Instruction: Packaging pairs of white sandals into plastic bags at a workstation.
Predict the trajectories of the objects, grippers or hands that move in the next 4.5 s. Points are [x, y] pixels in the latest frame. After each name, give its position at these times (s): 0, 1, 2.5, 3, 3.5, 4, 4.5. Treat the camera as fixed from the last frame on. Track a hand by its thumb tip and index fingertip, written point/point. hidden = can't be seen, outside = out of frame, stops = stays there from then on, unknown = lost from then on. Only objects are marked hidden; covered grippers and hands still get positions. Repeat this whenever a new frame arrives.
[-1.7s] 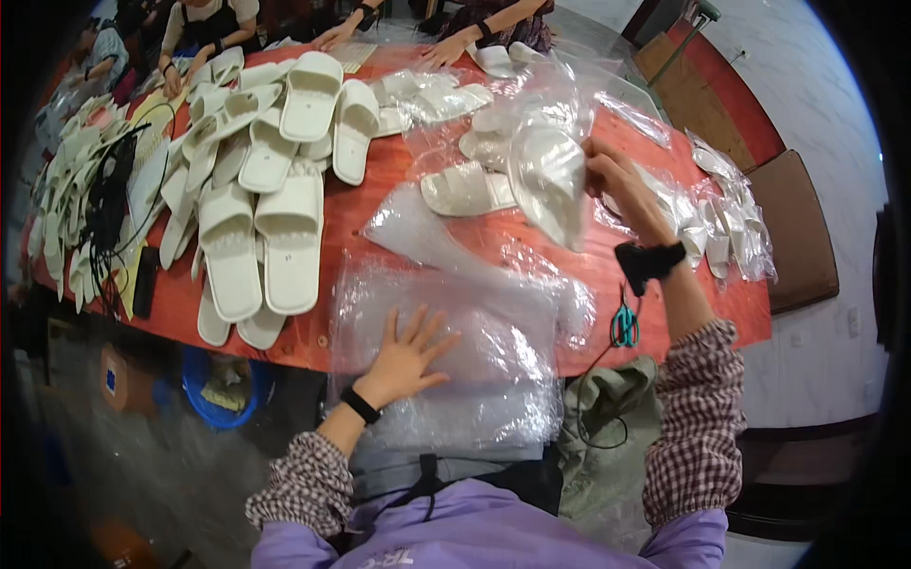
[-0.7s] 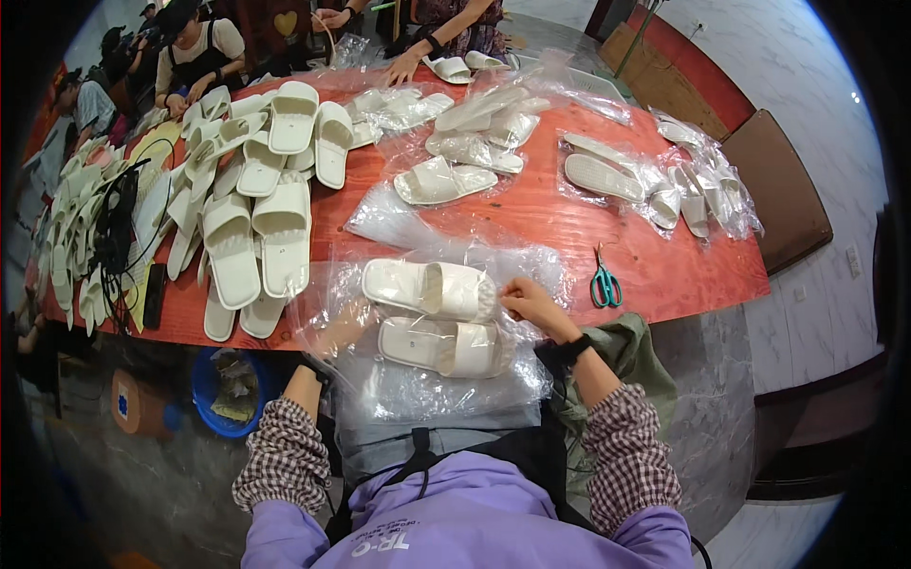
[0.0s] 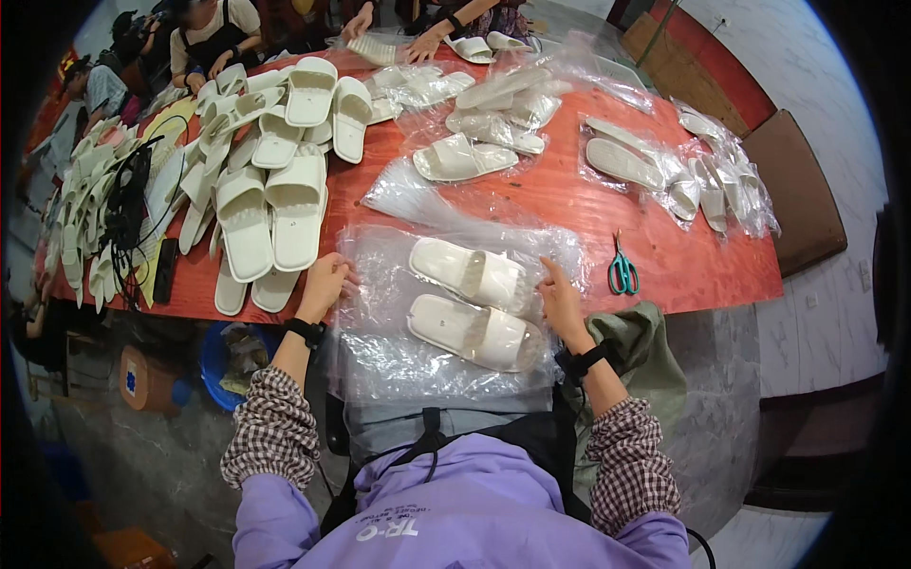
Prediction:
white sandal: [471, 273] [472, 274] [450, 264] [420, 271] [259, 321] [457, 276] [413, 305]
white sandal: [474, 333] [477, 338] [468, 323] [444, 326] [298, 358] [517, 309] [470, 324]
left hand: [353, 272]/[357, 263] [390, 346]/[420, 318] [445, 318]/[464, 309] [426, 331]/[436, 319] [277, 373]/[279, 351] [497, 351]/[482, 327] [442, 346]/[447, 318]
right hand: [541, 284]/[547, 254] [551, 337]/[547, 307] [560, 330]/[556, 296] [494, 306]/[511, 255] [484, 315]/[494, 258] [496, 298]/[496, 259] [485, 313]/[494, 259]

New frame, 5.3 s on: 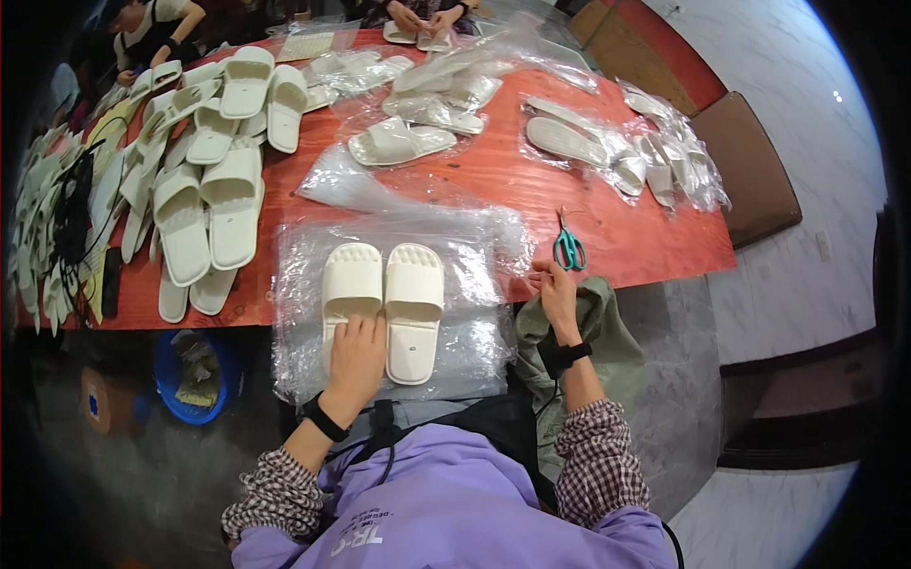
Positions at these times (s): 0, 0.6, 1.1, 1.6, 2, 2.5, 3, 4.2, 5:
thin clear plastic tie: [532, 276] [527, 259] [569, 270] [747, 297] [447, 427] [506, 313] [419, 316] [416, 311] [432, 236]
left hand: [386, 351]/[380, 323] [397, 381]/[404, 352] [396, 371]/[403, 344] [380, 367]/[385, 342] [439, 430]/[452, 414] [356, 406]/[355, 395] [343, 402]/[341, 393] [352, 372]/[347, 366] [373, 340]/[368, 336]
right hand: [543, 269]/[536, 263] [525, 260]/[527, 253] [593, 265]/[585, 265] [768, 322]/[765, 323] [475, 487]/[483, 477] [525, 343]/[520, 330] [426, 348]/[419, 313] [411, 351]/[421, 306] [438, 234]/[439, 237]

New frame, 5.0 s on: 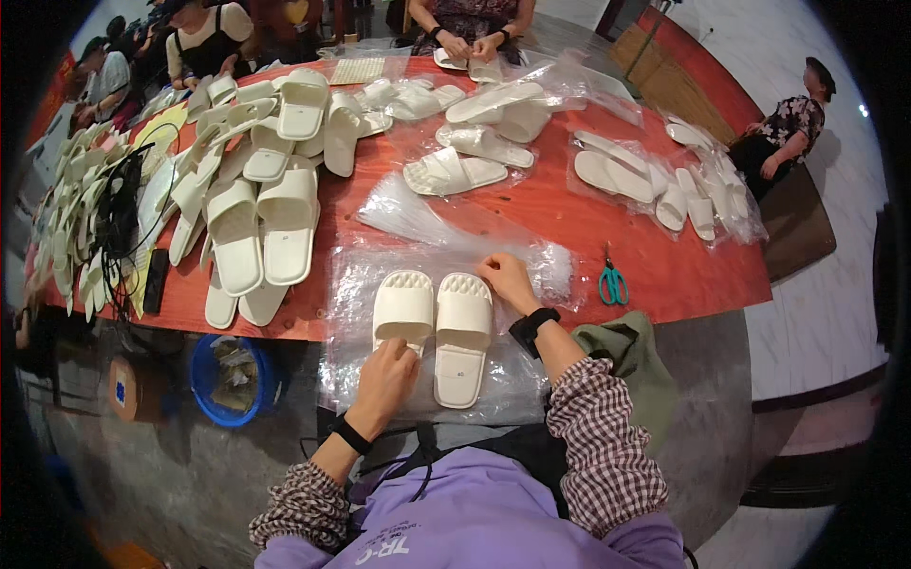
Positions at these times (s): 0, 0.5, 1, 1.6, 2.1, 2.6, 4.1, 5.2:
white sandal: [403, 321] [396, 320] [401, 316] [401, 348] stops
thin clear plastic tie: [477, 266] [407, 268] [408, 263] [434, 276] [437, 264] [429, 268] [434, 272] hidden
left hand: [415, 363]/[411, 360] [415, 360]/[409, 337] [419, 362]/[421, 339] [434, 279]/[437, 276] [426, 267]/[432, 265] [422, 267]/[426, 267] [429, 274]/[433, 275] [429, 373]/[434, 346]
right hand: [482, 265]/[483, 267] [407, 264]/[410, 256] [406, 262]/[409, 256] [441, 276]/[442, 268] [452, 263]/[447, 259] [440, 269]/[439, 261] [442, 272]/[437, 269] [496, 304]/[498, 285]

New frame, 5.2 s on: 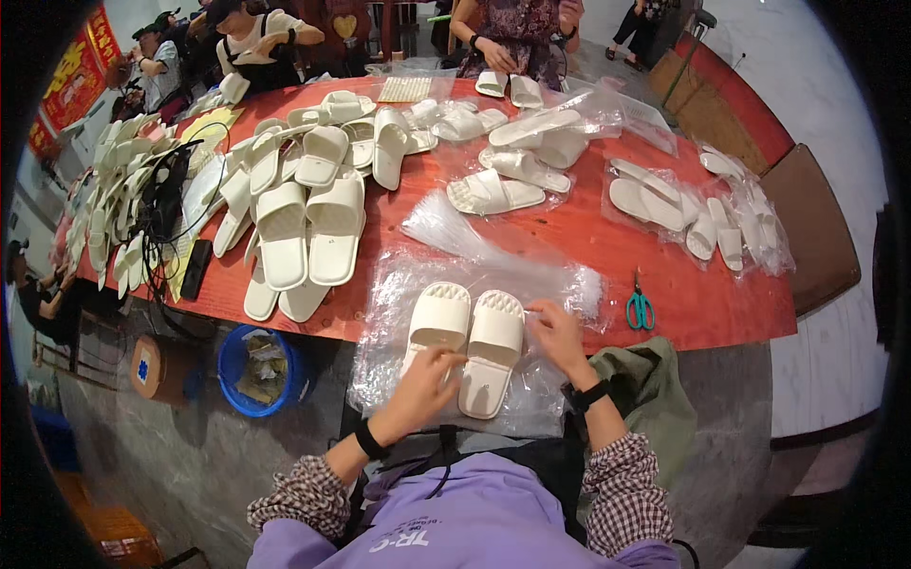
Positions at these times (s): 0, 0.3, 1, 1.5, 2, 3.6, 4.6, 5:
white sandal: [437, 331] [435, 331] [287, 152] [319, 155] stops
white sandal: [491, 351] [490, 350] [325, 167] [345, 179] stops
white sandal: [495, 193] [495, 193] [495, 193] [495, 193] [495, 193] [494, 195] [499, 244] [495, 305]
white sandal: [525, 168] [525, 168] [525, 168] [525, 168] [525, 168] [525, 168] [419, 220] [452, 367]
clear plastic bag: [508, 182] [508, 182] [508, 182] [508, 182] [508, 182] [505, 182] [452, 238] [480, 331]
left hand: [457, 383]/[465, 357] [477, 371]/[472, 346] [315, 179]/[319, 164] [492, 337]/[501, 301] [490, 337]/[498, 303] [495, 341]/[502, 305] [490, 338]/[495, 306] [461, 324]/[472, 301]
right hand: [526, 323]/[529, 305] [500, 380]/[525, 312] [502, 387]/[518, 322] [508, 377]/[516, 316] [425, 399]/[430, 385] [501, 204]/[505, 199] [535, 220]/[537, 226] [560, 284]/[555, 264]

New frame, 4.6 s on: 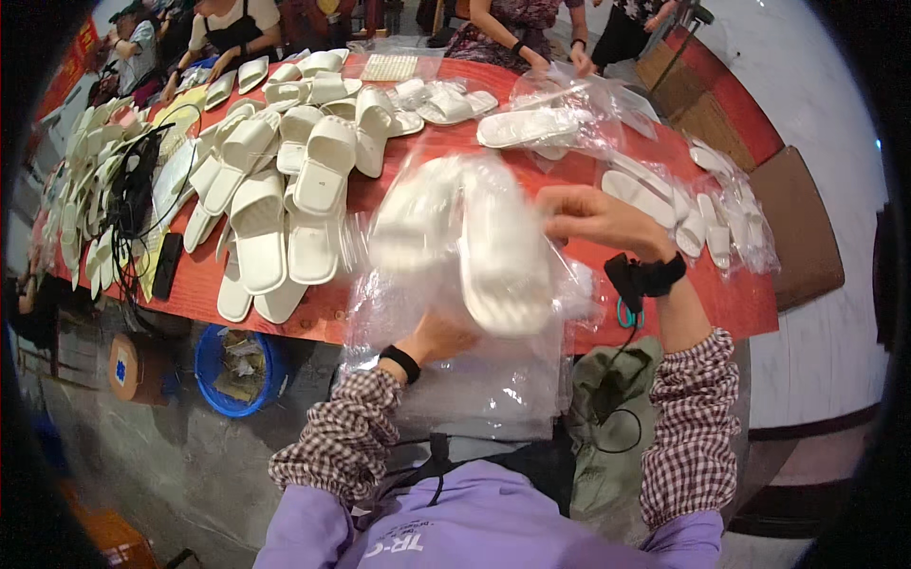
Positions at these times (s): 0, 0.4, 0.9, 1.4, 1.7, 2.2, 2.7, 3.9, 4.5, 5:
white sandal: [503, 249] [490, 305] [485, 306] [467, 338] [479, 328] [474, 326] [464, 334] [483, 316] stops
white sandal: [416, 220] [445, 372] [445, 369] [410, 377] [426, 369] [425, 371] [413, 376] [431, 355] [443, 359] [458, 362]
clear plastic bag: [453, 242] [474, 335] [467, 335] [458, 345] [464, 338] [461, 349] [454, 347] [467, 339] stops
left hand: [481, 337]/[487, 304] [454, 326]/[464, 300] [408, 306]/[406, 272] [347, 277]/[368, 284] [377, 287]/[370, 254] [390, 423]/[388, 411] [379, 415]/[371, 396] [375, 386]/[382, 401] [395, 364]/[426, 347] [460, 347]/[479, 339]
right hand: [542, 224]/[544, 230] [558, 285]/[553, 264] [564, 273]/[566, 263] [571, 287]/[566, 289] [550, 279]/[554, 272] [548, 304]/[550, 279] [550, 343]/[561, 315] [559, 275]/[561, 264] [547, 306]/[553, 283] [530, 320]/[545, 289]

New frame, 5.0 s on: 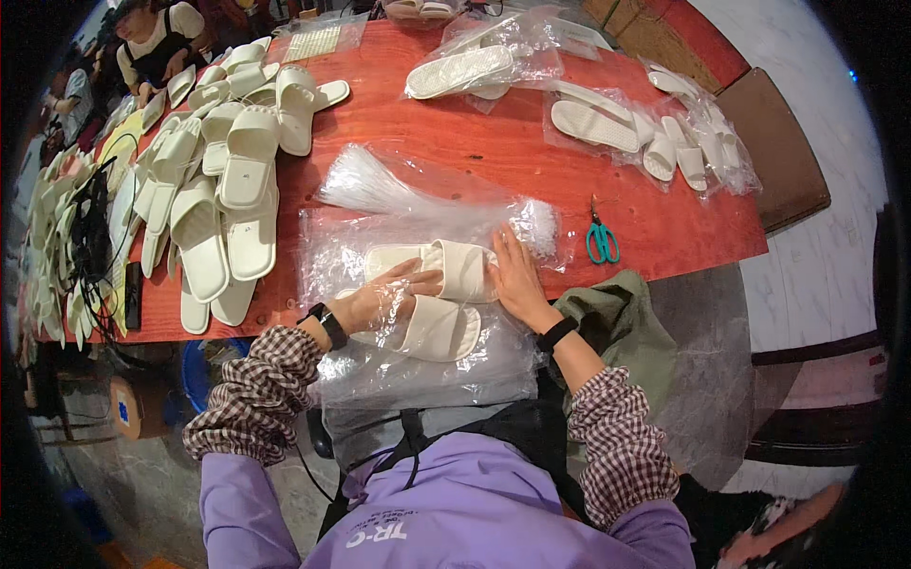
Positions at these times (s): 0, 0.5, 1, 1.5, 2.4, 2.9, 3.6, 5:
white sandal: [431, 270] [383, 272] [281, 302] [368, 236] [368, 282] [375, 279] [376, 278] [367, 308]
white sandal: [420, 326] [371, 332] [311, 364] [421, 366] [434, 308] [439, 302] stops
thin clear plastic tie: hidden hidden hidden hidden hidden [565, 254] [642, 251] [525, 317]
left hand: [419, 310]/[438, 297] [360, 322]/[380, 312] [294, 370]/[295, 346] [368, 413]/[335, 362] [425, 327]/[411, 304] [432, 318]/[416, 290] [434, 319]/[419, 296] [411, 409]/[408, 400]
right hand: [490, 268]/[501, 233] [480, 283]/[499, 228] [464, 333]/[459, 268] [458, 328]/[456, 264] [473, 316]/[471, 263] [571, 250]/[569, 250] [674, 250]/[671, 252] [564, 334]/[557, 306]

